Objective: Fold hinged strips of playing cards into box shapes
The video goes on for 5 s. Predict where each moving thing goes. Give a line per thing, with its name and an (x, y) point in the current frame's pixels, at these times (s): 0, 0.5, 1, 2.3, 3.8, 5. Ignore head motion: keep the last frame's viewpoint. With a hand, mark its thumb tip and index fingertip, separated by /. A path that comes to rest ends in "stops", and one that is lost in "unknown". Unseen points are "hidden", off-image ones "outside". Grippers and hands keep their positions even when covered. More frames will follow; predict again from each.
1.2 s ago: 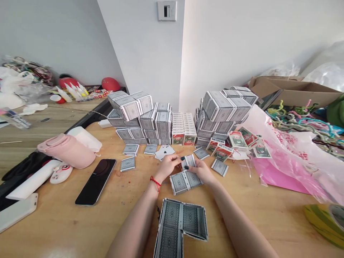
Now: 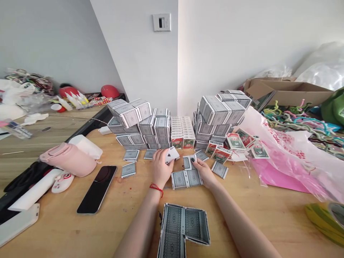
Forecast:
flat L-shaped panel of folded playing cards: (188, 175) (189, 177) (189, 181) (179, 173) (179, 177) (180, 178)
ace of clubs playing card: (170, 155) (179, 161) (184, 164) (197, 156) (196, 163) (195, 164)
left hand: (172, 160)/(170, 150) (182, 168)/(182, 161) (183, 172)/(189, 166) (177, 161)/(175, 163) (179, 164)/(175, 169) (180, 165)/(175, 171)
right hand: (192, 161)/(188, 161) (194, 163)/(188, 161) (191, 164)/(187, 164) (202, 156)/(203, 157) (200, 159)/(201, 165) (200, 160)/(203, 166)

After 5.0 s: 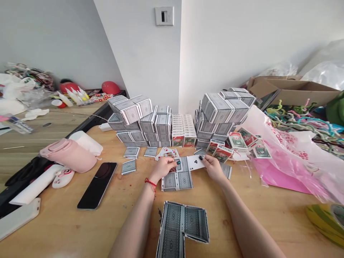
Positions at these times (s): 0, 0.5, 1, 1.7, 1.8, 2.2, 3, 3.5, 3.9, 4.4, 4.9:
flat L-shaped panel of folded playing cards: (180, 176) (180, 174) (180, 177) (181, 176) (181, 175) (180, 176) (182, 176) (181, 176) (179, 178) (175, 180) (171, 179)
left hand: (180, 163)/(175, 169) (179, 162)/(175, 168) (180, 163)/(175, 169) (180, 163)/(177, 168) (180, 163)/(177, 168) (181, 163)/(175, 169) (183, 162)/(177, 167) (182, 162)/(175, 167) (179, 163)/(173, 168) (176, 164)/(169, 169) (171, 164)/(167, 167)
right hand: (200, 158)/(203, 165) (199, 157)/(200, 164) (195, 159)/(198, 166) (195, 159)/(196, 167) (194, 159)/(196, 167) (193, 160)/(198, 168) (196, 158)/(196, 164) stops

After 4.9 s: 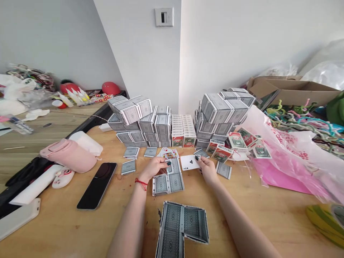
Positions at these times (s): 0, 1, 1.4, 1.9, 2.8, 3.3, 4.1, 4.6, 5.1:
flat L-shaped panel of folded playing cards: (171, 179) (171, 176) (170, 178) (171, 178) (173, 176) (176, 178) (180, 177) stops
left hand: (171, 165)/(167, 168) (173, 161)/(168, 166) (173, 162)/(168, 167) (174, 163)/(169, 168) (175, 162)/(170, 168) (178, 163)/(171, 168) (180, 162)/(175, 167) (181, 163)/(172, 168) (181, 164)/(175, 169)
right hand: (196, 158)/(197, 164) (195, 157)/(197, 165) (195, 158)/(195, 165) (195, 159)/(197, 167) (195, 159)/(196, 166) (190, 160)/(192, 169) (195, 158)/(195, 164) (191, 160)/(193, 168) (191, 163)/(188, 165)

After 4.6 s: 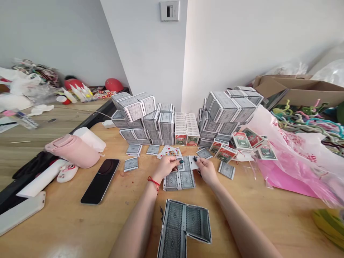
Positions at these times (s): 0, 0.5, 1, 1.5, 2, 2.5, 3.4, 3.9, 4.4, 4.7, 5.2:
flat L-shaped panel of folded playing cards: (182, 176) (183, 177) (181, 178) (182, 177) (182, 176) (183, 177) (184, 179) (186, 167) (188, 172) (187, 166) (190, 163)
left hand: (183, 162)/(175, 167) (184, 162)/(177, 168) (183, 161)/(177, 167) (184, 161)/(180, 166) (184, 161)/(184, 163) (184, 162)/(184, 163) (185, 163)/(184, 166) (179, 155)/(178, 151) (181, 157)/(181, 154) (178, 154)/(177, 150) (182, 158)/(179, 148)
right hand: (195, 159)/(196, 167) (194, 162)/(190, 164) (184, 168)/(188, 158) (191, 162)/(187, 159) (191, 165)/(189, 167) (188, 165)/(186, 166) (188, 163)/(193, 167) (191, 164)/(191, 155) (195, 157)/(191, 161) (192, 162)/(189, 158) (199, 155)/(192, 155)

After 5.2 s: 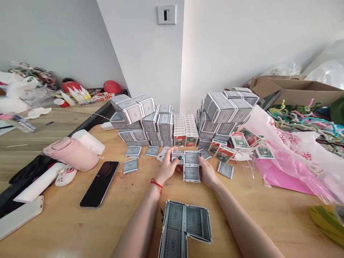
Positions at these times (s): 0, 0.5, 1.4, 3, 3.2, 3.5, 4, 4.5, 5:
flat L-shaped panel of folded playing cards: (190, 163) (191, 166) (201, 159) (204, 147) (198, 148) (188, 170) (182, 172) (190, 169) (186, 147)
open L-shaped box of playing cards: (184, 226) (184, 226) (184, 226) (187, 182) (188, 174) (184, 178) stops
left hand: (181, 158)/(178, 149) (179, 165)/(179, 148) (175, 164)/(174, 165) (171, 174)/(174, 160) (175, 174)/(175, 161) (175, 171)/(178, 154) (174, 177)/(178, 156) (179, 170)/(181, 161) (169, 149)/(165, 151)
right hand: (198, 156)/(192, 156) (199, 155)/(188, 155) (212, 151)/(196, 153) (214, 147)/(205, 140) (207, 159)/(202, 146) (191, 174)/(190, 165) (183, 171)/(182, 160) (195, 172)/(196, 153) (205, 157)/(206, 156)

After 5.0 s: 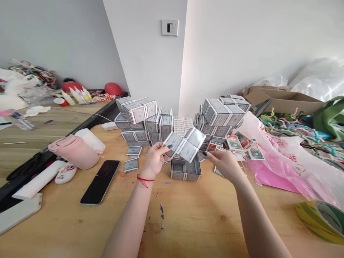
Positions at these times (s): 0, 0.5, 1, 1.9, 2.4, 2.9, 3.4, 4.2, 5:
flat L-shaped panel of folded playing cards: (186, 146) (195, 146) (192, 153) (193, 155) (193, 156) (193, 155) (192, 155) stops
left hand: (171, 148)/(166, 150) (181, 150)/(182, 150) (181, 162)/(182, 150) (183, 169)/(183, 158) (183, 169)/(184, 158) (183, 169)/(184, 158) (182, 169)/(183, 158) (181, 171)/(182, 161) (181, 167)/(181, 161)
right hand: (203, 156)/(204, 156) (203, 151)/(197, 147) (197, 161)/(196, 154) (198, 165)/(197, 160) (199, 166)/(197, 161) stops

